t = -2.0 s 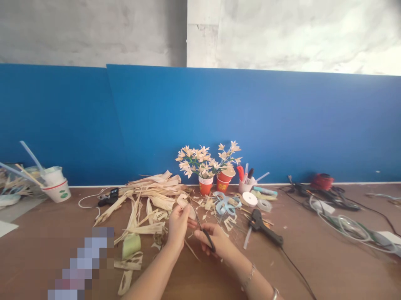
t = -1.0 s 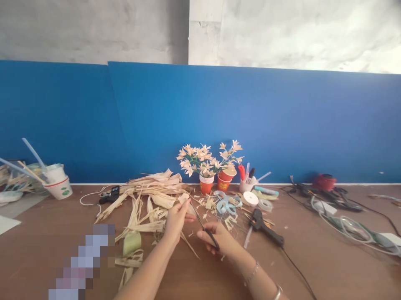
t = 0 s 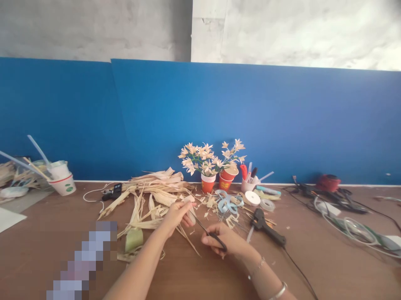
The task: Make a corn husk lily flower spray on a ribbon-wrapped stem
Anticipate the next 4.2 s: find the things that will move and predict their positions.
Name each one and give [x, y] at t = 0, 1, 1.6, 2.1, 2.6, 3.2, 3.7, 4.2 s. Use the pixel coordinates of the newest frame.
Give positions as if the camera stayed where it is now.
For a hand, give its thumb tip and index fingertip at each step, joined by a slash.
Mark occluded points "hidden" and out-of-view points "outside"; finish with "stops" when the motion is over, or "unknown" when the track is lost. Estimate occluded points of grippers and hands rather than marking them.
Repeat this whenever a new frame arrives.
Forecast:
left hand: [193, 202]/[196, 206] [192, 202]/[194, 207] [191, 201]/[194, 205] [190, 197]/[193, 200] [187, 196]/[190, 197] [186, 200]/[190, 199] [186, 200]/[190, 199] [191, 199]/[192, 203]

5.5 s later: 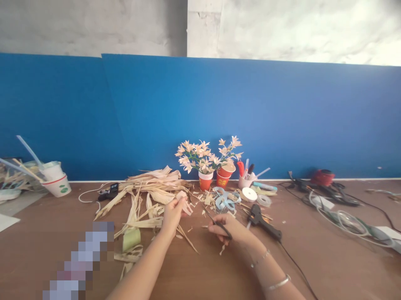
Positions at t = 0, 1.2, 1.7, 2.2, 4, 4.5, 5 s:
black-handled scissors: [216, 223] [225, 206] [233, 205] [243, 201] [227, 205] [218, 211] [217, 212]
short pointed corn husk piece: hidden hidden hidden hidden [165, 198] [200, 202] [198, 208]
left hand: [187, 198]/[189, 199] [177, 236]/[177, 241] [201, 217]/[203, 212] [200, 208]/[202, 211] [158, 197]/[161, 200] [196, 216]/[209, 216] [200, 213]/[192, 194]
right hand: [208, 229]/[210, 232] [222, 207]/[221, 200] [224, 203]/[227, 199] [234, 199]/[235, 197] [218, 205]/[221, 201] [206, 215]/[208, 208] [206, 215]/[208, 208]

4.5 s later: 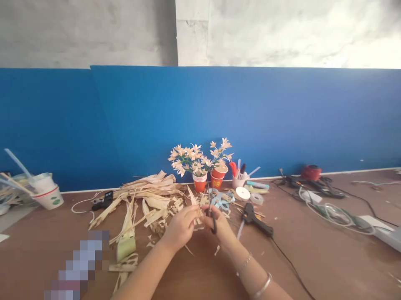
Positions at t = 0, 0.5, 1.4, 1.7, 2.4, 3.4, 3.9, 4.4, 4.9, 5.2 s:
black-handled scissors: [211, 212] [211, 213] [210, 213] [209, 214] [209, 214] [217, 208] [183, 196] [190, 204] [198, 202] [203, 203]
long tapered corn husk strip: hidden hidden hidden hidden [166, 184] [195, 194] [168, 192] [171, 193] [177, 195] [180, 189]
wide fan-shaped corn husk: hidden hidden hidden hidden hidden hidden hidden hidden [157, 186] [141, 186]
left hand: [190, 218]/[203, 218] [194, 215]/[186, 197] [151, 202]/[158, 198] [156, 201]/[162, 200] [160, 197]/[173, 195] [148, 206]/[159, 203] [156, 206]/[166, 203] [166, 191]/[173, 191] [165, 190]/[166, 190] [153, 192]/[147, 188]
right hand: [200, 217]/[202, 210] [200, 217]/[202, 209] [199, 218]/[201, 211] [198, 219]/[202, 212] [198, 216]/[200, 212] [207, 211]/[211, 204] [180, 202]/[180, 197] [182, 209]/[184, 204] [191, 207]/[192, 201] [196, 207]/[197, 201]

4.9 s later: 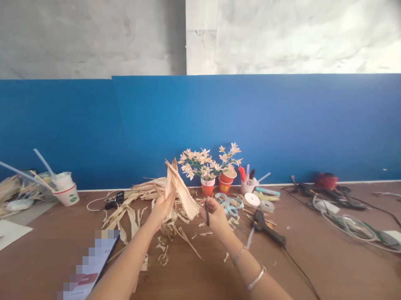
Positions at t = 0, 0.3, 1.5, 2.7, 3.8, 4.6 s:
black-handled scissors: [207, 206] [212, 208] [197, 204] [212, 222] [212, 224] [183, 251]
long tapered corn husk strip: [186, 197] [189, 192] [177, 191] [199, 210] [187, 208] [146, 242]
wide fan-shaped corn husk: [170, 187] [155, 187] [158, 204] stops
left hand: [174, 193]/[175, 193] [162, 194]/[156, 190] [174, 197]/[170, 205] [202, 212]/[205, 217] [197, 206]/[198, 216] [161, 235]/[158, 234]
right hand: [200, 211]/[201, 205] [205, 210]/[206, 205] [191, 208]/[192, 201] [200, 226]/[205, 217] [202, 220]/[201, 223] [171, 256]/[182, 267]

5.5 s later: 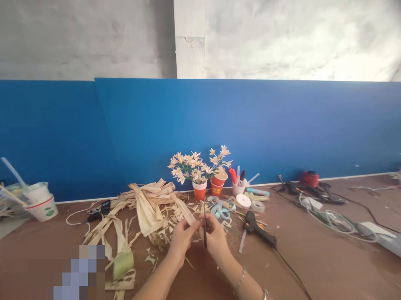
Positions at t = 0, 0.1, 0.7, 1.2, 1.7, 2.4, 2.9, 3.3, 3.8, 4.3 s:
black-handled scissors: [205, 227] [209, 226] [213, 221] [214, 221] [209, 226] [199, 233] [200, 233] [200, 233] [201, 236] [202, 238]
long tapered corn husk strip: [186, 212] [188, 215] [188, 212] [189, 208] [181, 204] [179, 204] [178, 204] [179, 204] [179, 203] [180, 206]
left hand: [200, 221]/[197, 225] [200, 223]/[198, 226] [200, 220]/[196, 222] [201, 219]/[199, 220] [188, 208]/[186, 210] [187, 208]/[184, 209] stops
right hand: [197, 225]/[200, 220] [199, 224]/[203, 219] [200, 223]/[205, 217] [202, 220]/[207, 215] [196, 224]/[200, 219] [189, 232]/[192, 240] [190, 232]/[194, 242] [191, 235]/[195, 242] [192, 240]/[198, 248] [193, 244]/[199, 251]

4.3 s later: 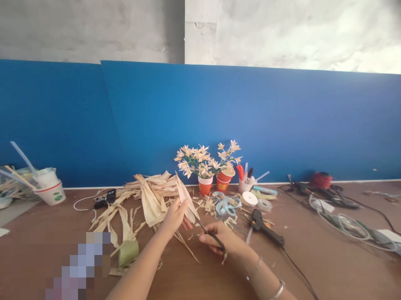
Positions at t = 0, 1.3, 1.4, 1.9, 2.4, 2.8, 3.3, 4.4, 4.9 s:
black-handled scissors: [207, 232] [209, 241] [209, 241] [210, 241] [210, 242] [210, 241] [210, 238] [210, 235] [210, 234]
right hand: [199, 238]/[204, 245] [197, 246]/[200, 249] [196, 246]/[200, 248] [197, 246]/[201, 247] [197, 247]/[201, 248] [197, 245]/[203, 250] [197, 245]/[204, 247] [197, 239]/[203, 241] [195, 238]/[202, 241]

